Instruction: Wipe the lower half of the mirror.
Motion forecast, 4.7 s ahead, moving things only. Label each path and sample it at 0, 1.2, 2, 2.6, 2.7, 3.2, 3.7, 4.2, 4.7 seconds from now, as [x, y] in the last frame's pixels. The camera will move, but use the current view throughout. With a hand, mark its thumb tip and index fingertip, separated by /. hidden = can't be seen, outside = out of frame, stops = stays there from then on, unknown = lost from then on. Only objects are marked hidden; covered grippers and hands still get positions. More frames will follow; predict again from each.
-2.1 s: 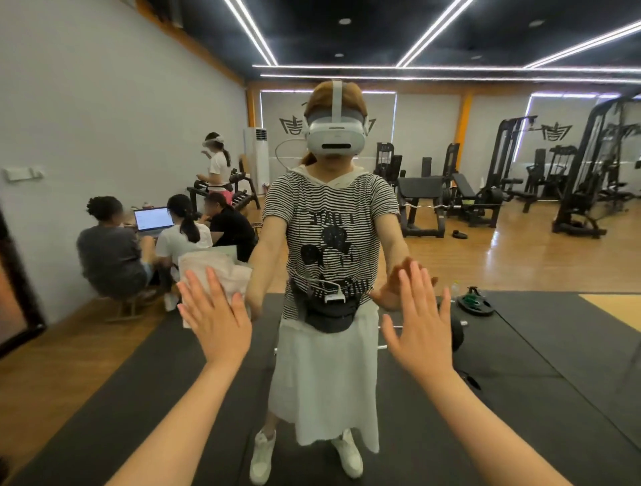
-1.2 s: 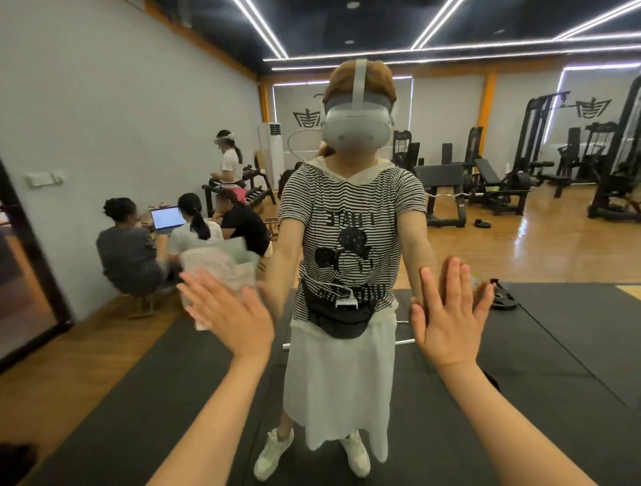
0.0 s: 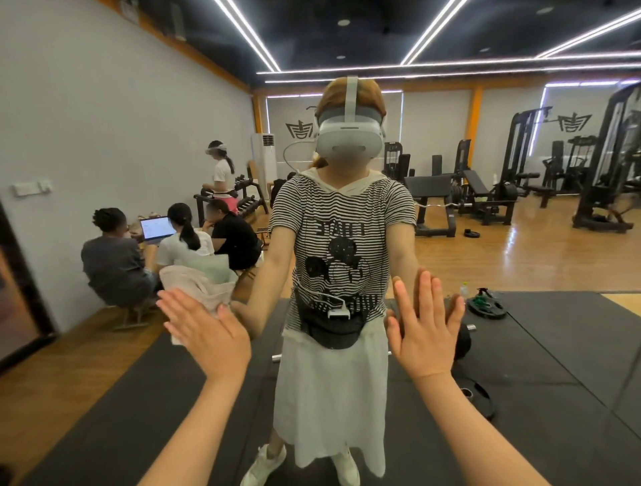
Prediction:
folded white cleaning cloth: [197, 296] [308, 304] [330, 317] [328, 318] [328, 318] [326, 318] [402, 302] [367, 289] [442, 294]
left hand: [216, 303]/[171, 289] [320, 314]/[281, 289] [337, 344]/[325, 301] [337, 341]/[324, 301] [339, 341]/[324, 301] [342, 333]/[314, 298] [426, 301]/[371, 289] [389, 288]/[342, 274] [458, 311]/[448, 270]
right hand: [393, 308]/[404, 272] [392, 309]/[402, 274] [392, 307]/[403, 272] [394, 314]/[406, 273] [410, 321]/[420, 277] [553, 313]/[572, 269] stops

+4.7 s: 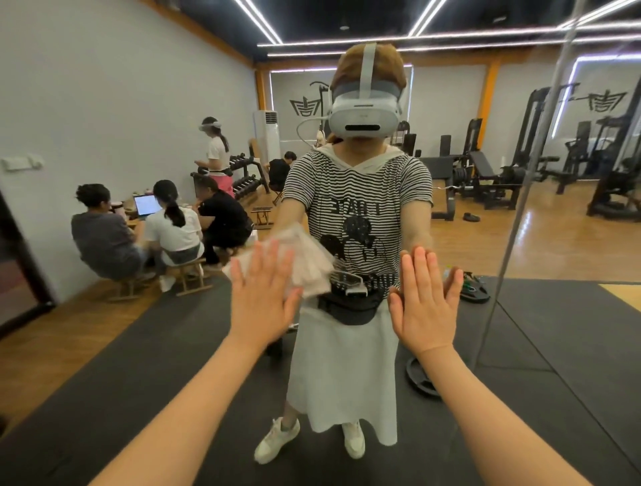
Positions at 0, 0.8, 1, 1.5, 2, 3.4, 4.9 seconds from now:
folded white cleaning cloth: [283, 266] [300, 269] [307, 259] [387, 294] [426, 296] [443, 352] [363, 342]
left hand: [301, 283]/[290, 243] [316, 284]/[288, 249] [327, 263]/[286, 241] [390, 316]/[414, 281] [433, 319]/[453, 283] [388, 378]/[415, 341] [299, 383]/[295, 304]
right hand: [395, 285]/[410, 248] [473, 297]/[473, 254] [468, 294]/[472, 257] [473, 292]/[479, 258] [484, 287]/[494, 251] [462, 378]/[455, 337] [342, 353]/[345, 323]

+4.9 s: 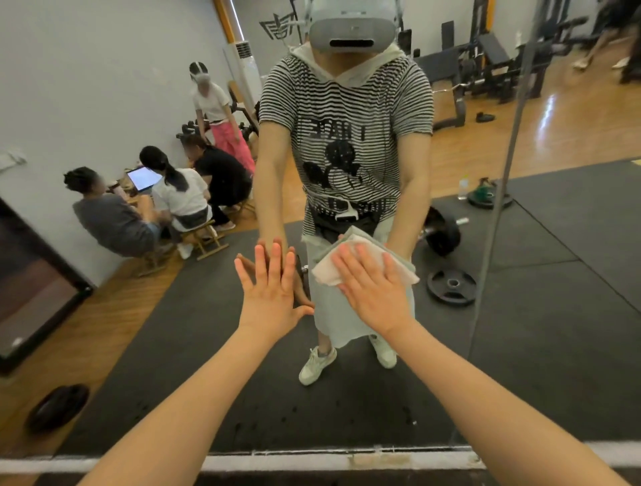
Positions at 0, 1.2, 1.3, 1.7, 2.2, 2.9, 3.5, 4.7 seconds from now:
folded white cleaning cloth: [363, 263] [355, 262] [356, 268] [327, 268] [327, 261] [292, 259] [251, 280] [154, 288]
left hand: [310, 314]/[284, 238] [300, 306]/[279, 254] [282, 313]/[250, 266] [240, 321]/[184, 267] [239, 323]/[180, 268] [239, 324]/[181, 268] [233, 323]/[178, 270] [123, 313]/[96, 285]
right hand: [344, 278]/[339, 247] [352, 285]/[346, 250] [353, 284]/[348, 250] [303, 268]/[329, 237] [304, 264]/[326, 229] [271, 266]/[276, 233] [237, 290]/[237, 255] [147, 302]/[130, 268]

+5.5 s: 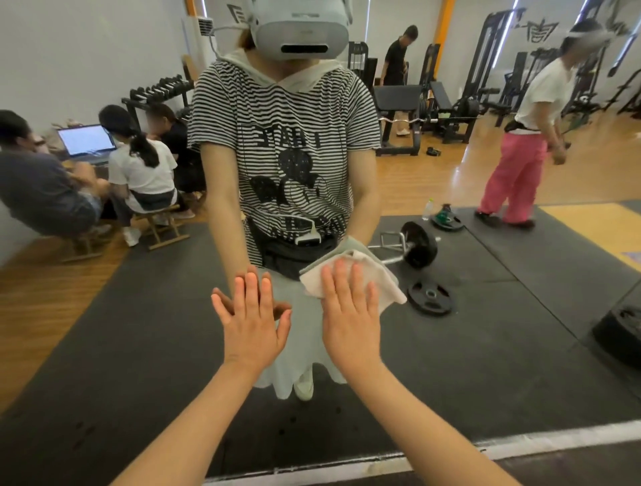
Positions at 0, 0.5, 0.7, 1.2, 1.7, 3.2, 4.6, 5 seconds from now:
folded white cleaning cloth: [353, 278] [419, 276] [330, 285] [428, 270] [340, 284] [340, 287] [211, 293] [262, 285]
left hand: [285, 306]/[260, 267] [283, 304]/[256, 267] [283, 305]/[256, 268] [284, 306]/[257, 271] [285, 305]/[256, 271] [76, 305]/[40, 262] stops
right hand: [330, 303]/[331, 261] [391, 275]/[422, 249] [315, 312]/[311, 266] [406, 275]/[435, 246] [315, 302]/[328, 262] [317, 297]/[339, 263] [206, 323]/[181, 281] [236, 291]/[249, 260]

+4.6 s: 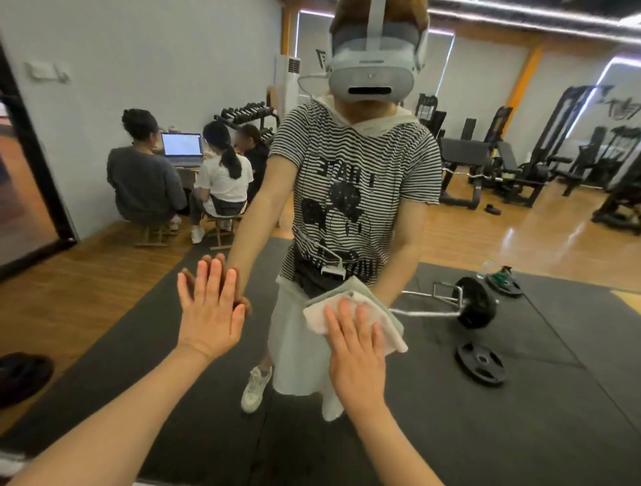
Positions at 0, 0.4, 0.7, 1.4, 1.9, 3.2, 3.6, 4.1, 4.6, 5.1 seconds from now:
folded white cleaning cloth: [355, 317] [415, 321] [340, 317] [360, 313] [337, 315] [314, 304] [237, 292] [236, 281] [322, 296] [220, 289]
left hand: [239, 298]/[224, 258] [240, 299]/[227, 256] [240, 298]/[229, 256] [240, 299]/[231, 258] [233, 308]/[230, 261] [178, 294]/[159, 250] [175, 298]/[156, 247] [175, 297]/[157, 248] [175, 298]/[158, 250] [168, 297]/[158, 247]
right hand: [341, 344]/[332, 299] [387, 322]/[403, 295] [324, 340]/[324, 299] [346, 323]/[354, 293] [314, 323]/[336, 291] [296, 319]/[314, 290] [222, 302]/[235, 275] [220, 291]/[238, 261] [300, 309]/[328, 284] [210, 312]/[211, 274]

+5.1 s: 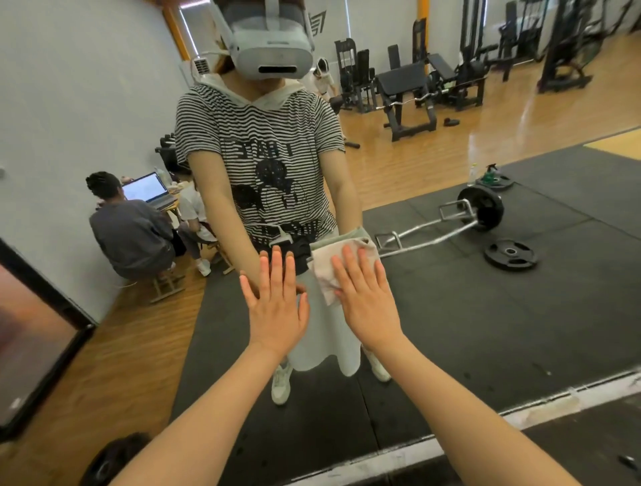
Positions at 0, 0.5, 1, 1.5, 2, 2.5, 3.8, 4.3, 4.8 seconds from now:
folded white cleaning cloth: [346, 262] [344, 265] [324, 268] [292, 280] [263, 285] [226, 295] [228, 300] [144, 320] [112, 329]
left hand: [303, 290]/[285, 248] [171, 326]/[141, 290] [163, 315]/[131, 286] [165, 318]/[131, 286] [162, 317]/[130, 287] [163, 317]/[127, 287] [93, 396]/[20, 322] [89, 382]/outside [96, 388]/[12, 324]
right hand: [340, 287]/[339, 250] [332, 283]/[335, 247] [305, 278]/[311, 245] [282, 297]/[265, 270] [253, 298]/[254, 266] [218, 313]/[216, 279] [210, 311]/[222, 276] [135, 336]/[113, 306] [101, 352]/[86, 311]

